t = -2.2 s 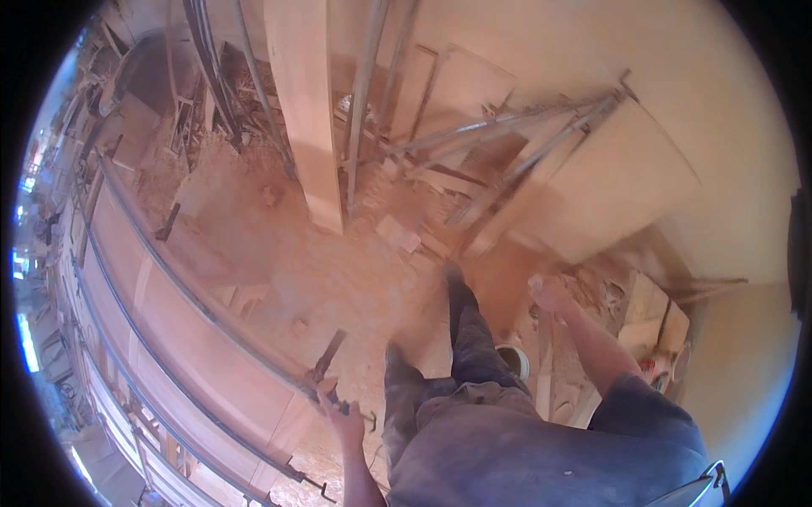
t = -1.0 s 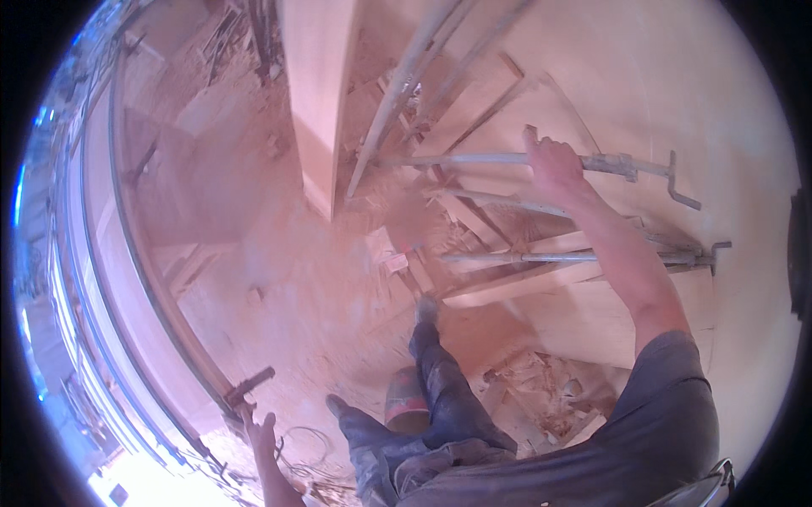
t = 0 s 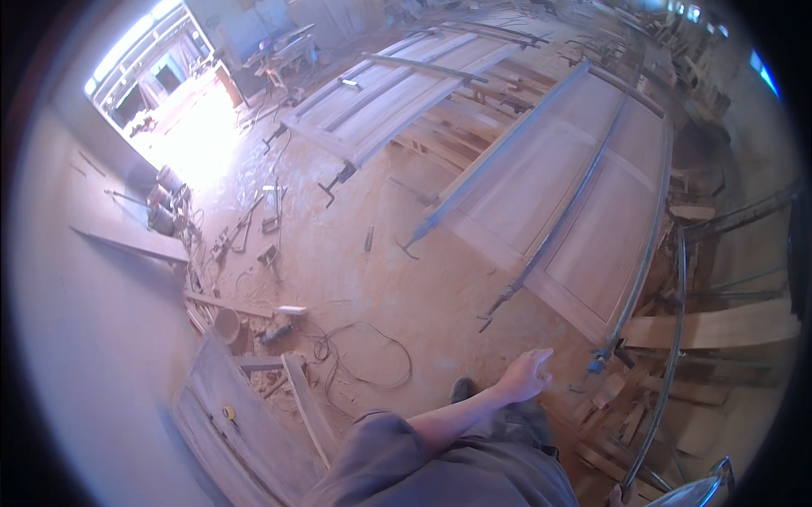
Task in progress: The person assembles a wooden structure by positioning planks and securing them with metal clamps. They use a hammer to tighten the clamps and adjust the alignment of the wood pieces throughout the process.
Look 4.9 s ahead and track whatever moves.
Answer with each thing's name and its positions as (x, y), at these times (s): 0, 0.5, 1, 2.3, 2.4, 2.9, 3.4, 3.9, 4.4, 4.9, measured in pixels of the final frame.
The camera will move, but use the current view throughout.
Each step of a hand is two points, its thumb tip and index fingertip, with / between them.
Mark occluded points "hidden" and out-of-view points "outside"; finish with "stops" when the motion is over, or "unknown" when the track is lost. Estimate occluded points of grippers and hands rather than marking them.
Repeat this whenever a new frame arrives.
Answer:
long metal pipe clamp with crank: (670, 368) (488, 253) (313, 261) (224, 169) (228, 160) (236, 131) (268, 112) (306, 95) (332, 96) (325, 92)
left hand: (548, 378)/(549, 351) (401, 236)/(403, 228) (236, 255)/(243, 243) (192, 168)/(198, 174) (198, 159)/(204, 164) (234, 115)/(241, 117) (259, 109)/(262, 111) (302, 99)/(303, 102) (309, 106)/(309, 109) (313, 91)/(318, 96)
right hand: (619, 469)/(627, 459) (524, 384)/(529, 371) (414, 301)/(408, 286) (249, 154)/(247, 151) (247, 146)/(246, 144) (233, 158)/(235, 155) (231, 146)/(238, 144) (265, 120)/(266, 119) (297, 97)/(306, 97) (277, 102)/(278, 109)

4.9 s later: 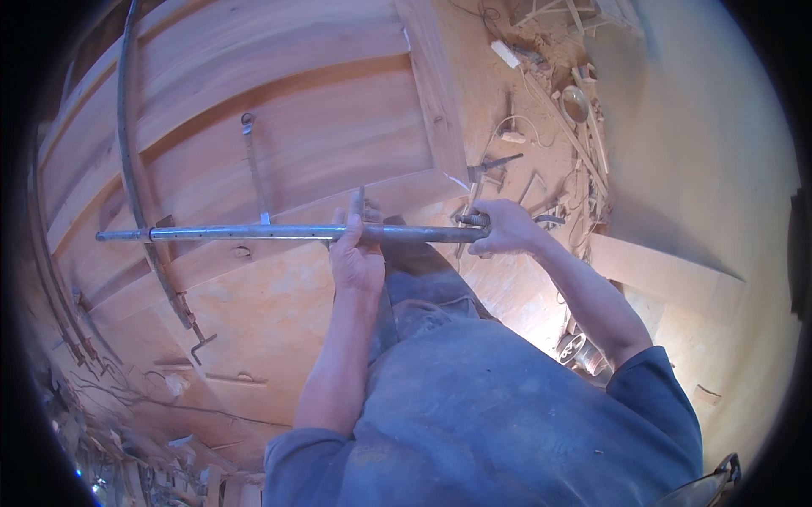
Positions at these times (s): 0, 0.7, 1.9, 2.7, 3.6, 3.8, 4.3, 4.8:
long metal pipe clamp with crank: (324, 232) (354, 238) (366, 228) (361, 188) (271, 200) (283, 181) (192, 218) (182, 232)
left hand: (358, 217)/(351, 201) (409, 226)/(411, 207) (436, 212)/(444, 201) (449, 164)/(464, 162) (379, 179)/(384, 176) (247, 227)/(249, 215) (138, 255)/(142, 243) (154, 249)/(151, 233)
right hand: (475, 248)/(476, 226) (470, 250)/(473, 236) (507, 236)/(496, 224) (509, 163)/(510, 152) (468, 145)/(467, 145) (489, 144)/(486, 145) (253, 211)/(243, 194) (209, 236)/(223, 224)

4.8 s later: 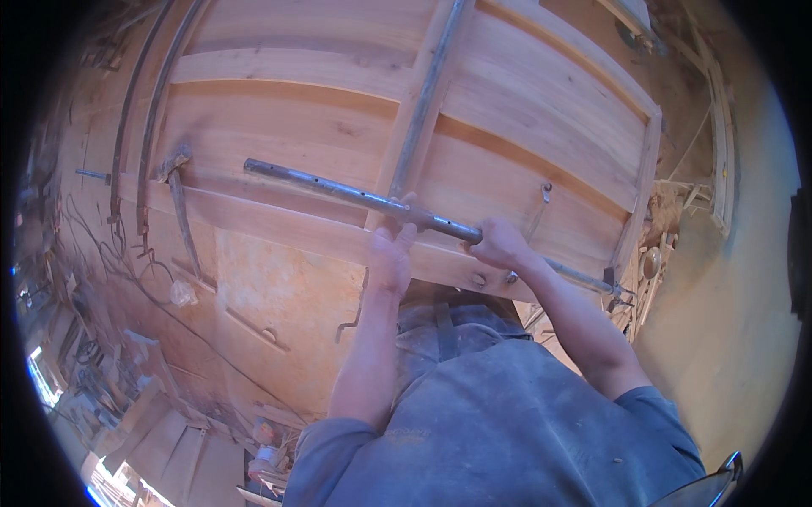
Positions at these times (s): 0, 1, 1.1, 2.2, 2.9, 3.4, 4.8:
long metal pipe clamp with crank: (444, 226) (384, 211) (382, 210) (425, 246) (456, 257) (427, 246) (408, 242)
left hand: (412, 220)/(405, 197) (423, 232)/(421, 214) (422, 232)/(420, 214) (350, 224)/(309, 179) (250, 205)/(242, 178) (242, 215)/(260, 180) (232, 219)/(251, 188)
right hand: (464, 248)/(475, 245) (420, 238)/(413, 227) (418, 238)/(412, 227) (527, 255)/(527, 257) (501, 256)/(506, 253) (517, 258)/(517, 260) (530, 257)/(529, 261)

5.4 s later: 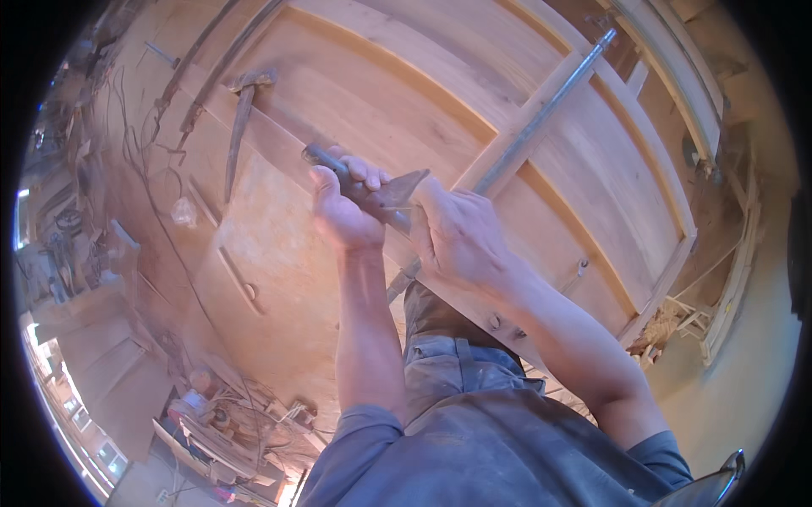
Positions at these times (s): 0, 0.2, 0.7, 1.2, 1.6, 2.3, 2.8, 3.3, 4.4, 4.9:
long metal pipe clamp with crank: (403, 221) (396, 220) (443, 270) (437, 256) (436, 253) (436, 254) (441, 257) (405, 228) (548, 277) (617, 322)
left hand: (308, 169)/(338, 149) (309, 173)/(338, 153) (314, 171)/(339, 153) (323, 160)/(346, 157) (327, 160)/(349, 162) (332, 162)/(348, 172) (338, 159)/(350, 171) (340, 159)/(351, 172) (427, 94)/(427, 100) (624, 345)/(616, 347)
right hand: (417, 222)/(429, 213) (411, 214)/(417, 210) (403, 211)/(399, 199) (395, 188)/(402, 184) (405, 193)/(401, 183) (410, 198)/(399, 192) (394, 205)/(401, 198) (399, 229)/(385, 191) (574, 351)/(578, 351) (539, 438)/(548, 434)

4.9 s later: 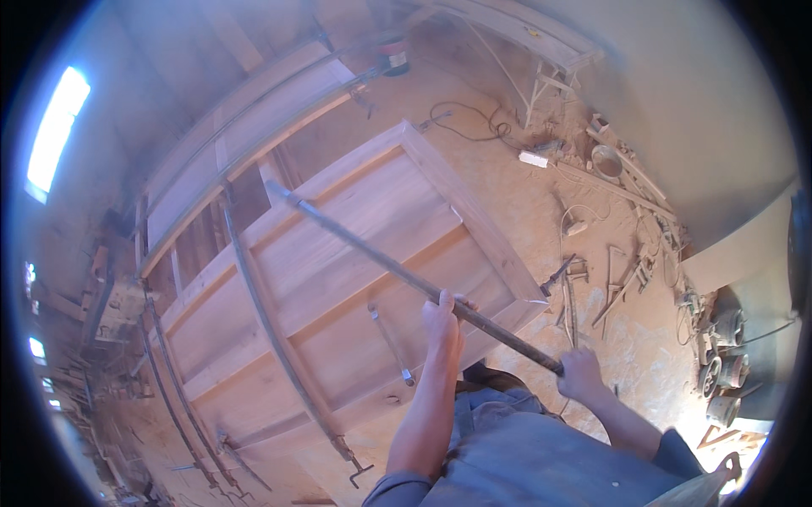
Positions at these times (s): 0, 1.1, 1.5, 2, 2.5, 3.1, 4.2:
long metal pipe clamp with crank: (425, 288) (466, 260) (466, 277) (453, 278) (442, 268) (457, 252) (461, 253)
left hand: (443, 288)/(450, 294) (468, 228)/(454, 224) (464, 221)/(455, 223) (453, 218)/(444, 222) (449, 226)/(439, 230) (475, 230)/(447, 225) (477, 231)/(458, 231)
right hand: (559, 377)/(561, 364) (532, 329)/(547, 307) (562, 362)/(556, 368) (549, 366)/(553, 355) (556, 367)/(558, 371) (539, 373)/(546, 367) (543, 369)/(549, 368)

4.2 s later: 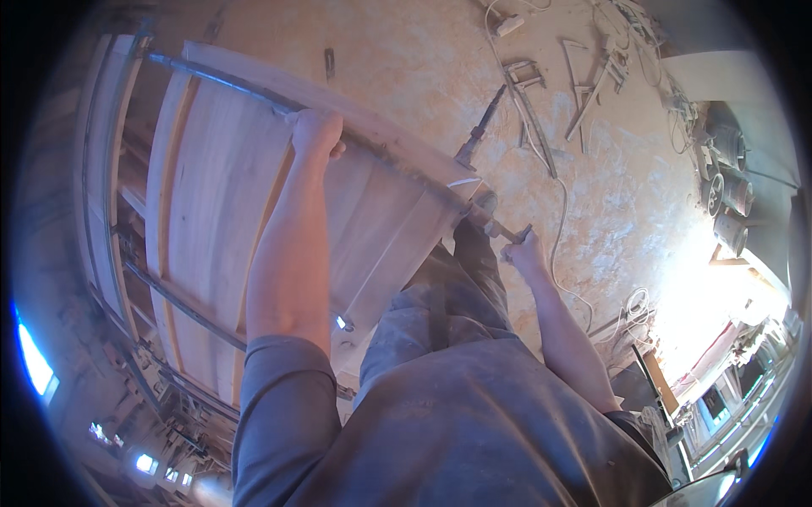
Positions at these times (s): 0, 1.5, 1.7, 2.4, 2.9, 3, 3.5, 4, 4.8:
long metal pipe clamp with crank: (343, 134) (336, 134) (349, 124) (363, 148) stops
silver ring wrench: (340, 321) (340, 321) (340, 321) (310, 309) (517, 292) (520, 286) (522, 287) (565, 250) (481, 264)
left hand: (331, 115)/(310, 125) (341, 117)/(296, 126) (346, 119)/(304, 120) (318, 294)/(309, 289) (469, 272)/(470, 253) (437, 213)/(429, 184) (389, 105)/(373, 83) (393, 112)/(379, 100) (393, 108)/(375, 106)
right hand: (505, 246)/(514, 240) (524, 242)/(530, 230) (520, 239)/(522, 232) (512, 271)/(512, 257) (489, 308)/(485, 306) (507, 304)/(505, 305) (514, 317)/(521, 305) (607, 238)/(612, 226) (441, 258)/(434, 268)

